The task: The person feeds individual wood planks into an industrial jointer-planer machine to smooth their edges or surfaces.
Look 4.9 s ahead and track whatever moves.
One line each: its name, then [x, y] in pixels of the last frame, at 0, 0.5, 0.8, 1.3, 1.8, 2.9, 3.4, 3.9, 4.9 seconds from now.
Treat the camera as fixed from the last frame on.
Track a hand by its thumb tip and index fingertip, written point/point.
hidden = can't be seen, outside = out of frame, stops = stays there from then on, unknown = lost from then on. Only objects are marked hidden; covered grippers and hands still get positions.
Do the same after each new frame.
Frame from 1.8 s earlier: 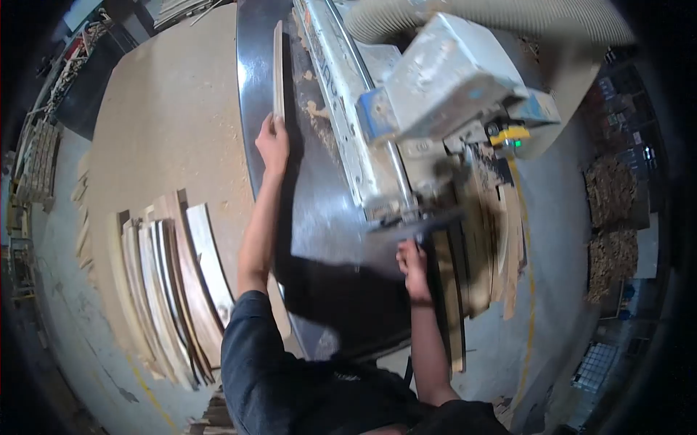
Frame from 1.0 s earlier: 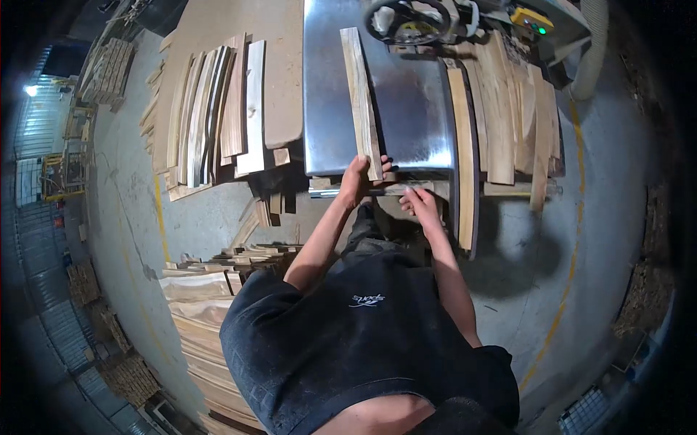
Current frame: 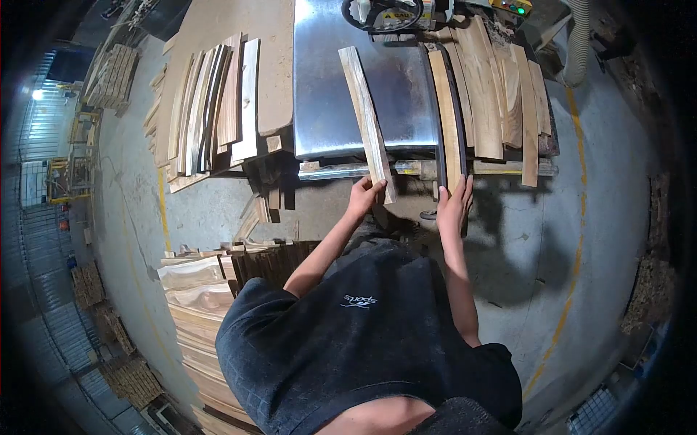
narrow pale wood plank: [368, 122] [367, 123] [366, 123] [362, 111] [350, 114] [354, 117] [367, 124] [420, 102] [411, 52]
narrow yellowish wood strip: [450, 122] [446, 119] [448, 122] [343, 132] [359, 120] [359, 127] [353, 126] [346, 113] [359, 96]
left hand: [384, 181]/[382, 183] [384, 182]/[382, 185] [381, 180]/[377, 176] [363, 159]/[350, 150] [362, 156]/[356, 143] [363, 162]/[359, 150] [356, 159]/[354, 148] [349, 142]/[356, 143] [352, 112]/[348, 99]
right hand: [444, 188]/[465, 176] [443, 187]/[455, 176] [455, 187]/[455, 178] [376, 180]/[391, 161] [370, 192]/[374, 170] [371, 191]/[377, 167] [370, 168]/[377, 150] [412, 139]/[408, 123] [374, 62]/[375, 60]

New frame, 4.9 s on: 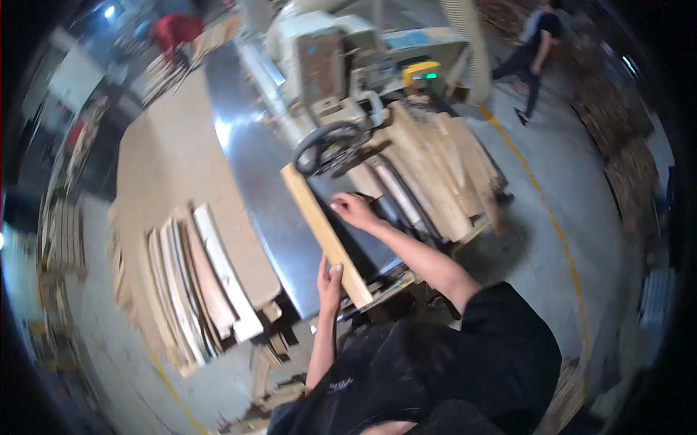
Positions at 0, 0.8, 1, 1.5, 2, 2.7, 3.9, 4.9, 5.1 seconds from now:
narrow yellowish wood strip: [326, 234] [423, 224] [416, 224] stops
wide white plank with a knot: [225, 272] [214, 265] [270, 264] [353, 267] [360, 268] [379, 222] [350, 176] hidden hidden
wide brown grained plank: hidden hidden hidden hidden hidden hidden hidden [250, 337] [325, 328]
left hand: [340, 266]/[327, 252] [250, 318]/[231, 303] [298, 311]/[273, 297] [388, 323]/[365, 305] [372, 310]/[395, 305] [404, 262]/[373, 244] [199, 308]/[183, 316] [319, 347]/[283, 339] [385, 351]/[363, 338]
right hand: [335, 204]/[333, 201] [436, 258]/[438, 244] [410, 271]/[407, 257] [412, 326]/[404, 304] [410, 344]/[407, 322] [408, 266]/[400, 281] [356, 186]/[351, 199] [384, 285]/[377, 289] [392, 324]/[384, 326]

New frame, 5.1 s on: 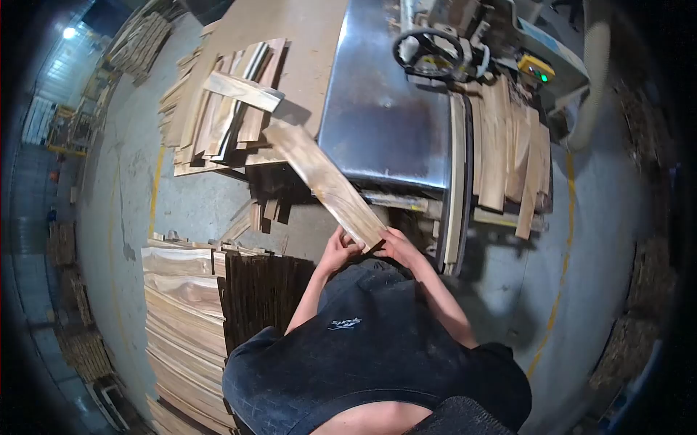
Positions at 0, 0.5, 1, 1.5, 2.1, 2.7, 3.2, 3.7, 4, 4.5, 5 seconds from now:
wide brown grained plank: [327, 185] [419, 160] [432, 123] [434, 110] hidden hidden hidden hidden hidden hidden hidden
cream grained plank: [243, 91] [243, 91] [243, 91] [246, 94] [284, 113] [425, 158] [438, 122] [440, 113] [434, 98] hidden hidden
wide tan plank with pale edge: hidden hidden hidden hidden hidden hidden [237, 99] [237, 99] [239, 89] [373, 151] [433, 150]
left hand: [359, 242]/[350, 219] [406, 213]/[392, 182] [429, 145]/[415, 119] [262, 122]/[279, 103] [313, 143]/[294, 124] [422, 194]/[415, 168] [435, 117]/[429, 102] [311, 70]/[309, 67] [248, 117]/[223, 107] [373, 174]/[361, 158] [429, 162]/[417, 145]
right hand: [382, 226]/[374, 227] [411, 230]/[407, 227] [432, 159]/[426, 173] [434, 126]/[434, 141] [405, 168]/[403, 169] [411, 230]/[401, 233] [431, 166]/[422, 172] [437, 127]/[429, 137] [420, 110]/[421, 117] [385, 205]/[382, 204] [425, 215]/[411, 222]

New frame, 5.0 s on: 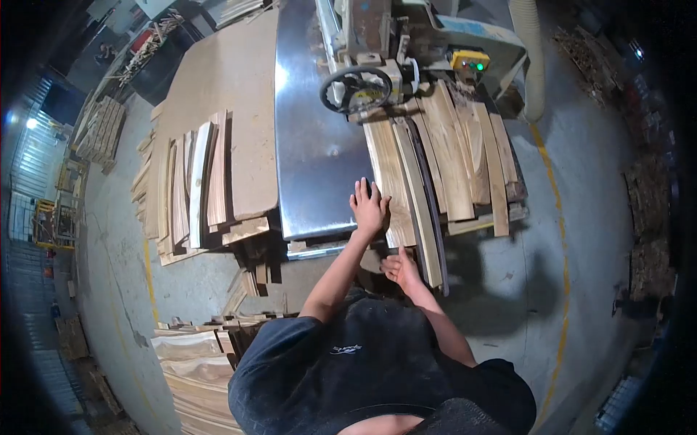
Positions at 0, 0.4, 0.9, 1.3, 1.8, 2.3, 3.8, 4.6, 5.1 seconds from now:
right hand: [399, 248]/[389, 258] [437, 215]/[441, 202] [449, 197]/[452, 190] [452, 340]/[453, 337] [450, 353]/[448, 352] [510, 253]/[507, 256] [599, 350]/[603, 341] [588, 343]/[592, 336] [587, 357]/[590, 349]

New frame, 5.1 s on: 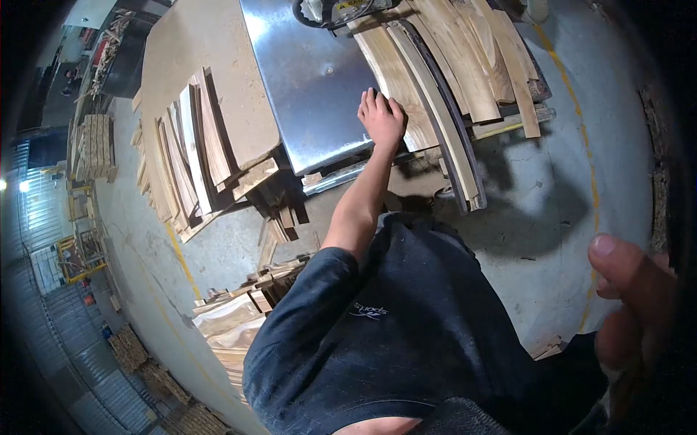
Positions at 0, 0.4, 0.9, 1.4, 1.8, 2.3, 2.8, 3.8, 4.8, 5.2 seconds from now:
narrow yellowish wood strip: [440, 109] [440, 109] [440, 109] [440, 109] [440, 109] [440, 109] [440, 109] [431, 98] [397, 117] [398, 117]
wide tan plank with pale edge: [400, 89] [400, 89] [401, 90] [401, 90] [390, 75] [376, 57] [374, 39] hidden hidden hidden
narrow white plank with a knot: hidden hidden outside hidden hidden hidden outside [388, 99] [402, 120] [401, 119]
left hand: [391, 101]/[381, 94] [389, 100]/[380, 93] [391, 100]/[382, 94] [389, 101]/[380, 94] [396, 85]/[371, 82] [335, 51]/[318, 49] outside/[259, 2] [405, 144]/[381, 126] [408, 165]/[399, 150] [411, 167]/[400, 152]
right hand: [646, 292]/[649, 283] [637, 311]/[640, 302] [625, 325]/[629, 316] unknown

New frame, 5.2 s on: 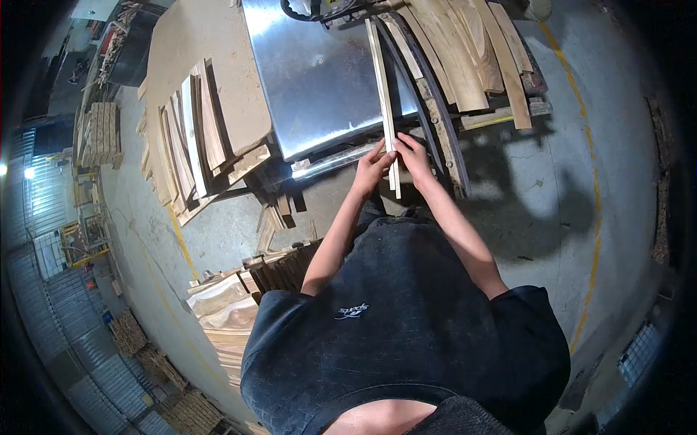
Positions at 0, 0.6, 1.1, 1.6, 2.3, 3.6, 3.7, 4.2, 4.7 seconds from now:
narrow yellowish wood strip: [388, 107] [396, 108] [428, 109] [421, 89] [423, 67] [429, 73] stops
narrow white plank with a knot: [381, 107] [368, 107] [379, 107] [380, 59] [369, 34] hidden hidden hidden hidden
left hand: [393, 154]/[385, 140] [372, 153]/[373, 138] [381, 149]/[369, 131] [391, 65]/[382, 51] [287, 33]/[271, 35] outside outside outside [255, 5]/[243, 7]
right hand: [394, 141]/[396, 134] [405, 128]/[398, 132] [443, 146]/[447, 137] [441, 131]/[445, 121] [434, 109]/[444, 97] [443, 119]/[451, 101] [443, 119]/[450, 100] [441, 123]/[451, 101] [437, 114]/[446, 96]

